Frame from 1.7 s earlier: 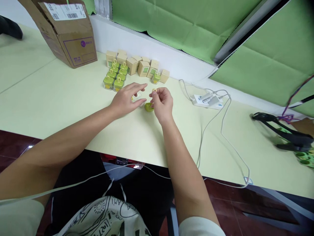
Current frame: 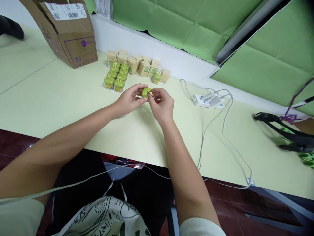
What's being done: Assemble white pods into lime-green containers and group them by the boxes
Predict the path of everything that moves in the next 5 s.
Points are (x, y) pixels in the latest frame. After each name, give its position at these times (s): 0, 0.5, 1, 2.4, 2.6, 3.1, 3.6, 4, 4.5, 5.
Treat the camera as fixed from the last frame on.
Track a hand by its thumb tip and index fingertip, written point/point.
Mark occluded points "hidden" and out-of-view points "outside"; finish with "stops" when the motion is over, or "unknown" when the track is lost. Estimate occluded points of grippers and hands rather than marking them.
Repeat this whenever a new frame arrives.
lime-green container lid with loop: (146, 93) (145, 97) (145, 97) (144, 96) (144, 96) (144, 95) (145, 99) stops
left hand: (149, 102)/(149, 89) (149, 100)/(150, 92) (147, 99)/(151, 92) (146, 98)/(150, 90) (146, 98)/(150, 90) (145, 97)/(150, 89) (146, 100)/(152, 93) (145, 101)/(152, 96) stops
right hand: (147, 93)/(147, 93) (145, 97)/(145, 99) (146, 97)/(144, 98) (143, 98)/(140, 100) (142, 98)/(140, 99) (143, 96)/(142, 96) (141, 97)/(148, 96) (142, 98)/(147, 97) (142, 100)/(146, 97) (144, 97)/(145, 96)

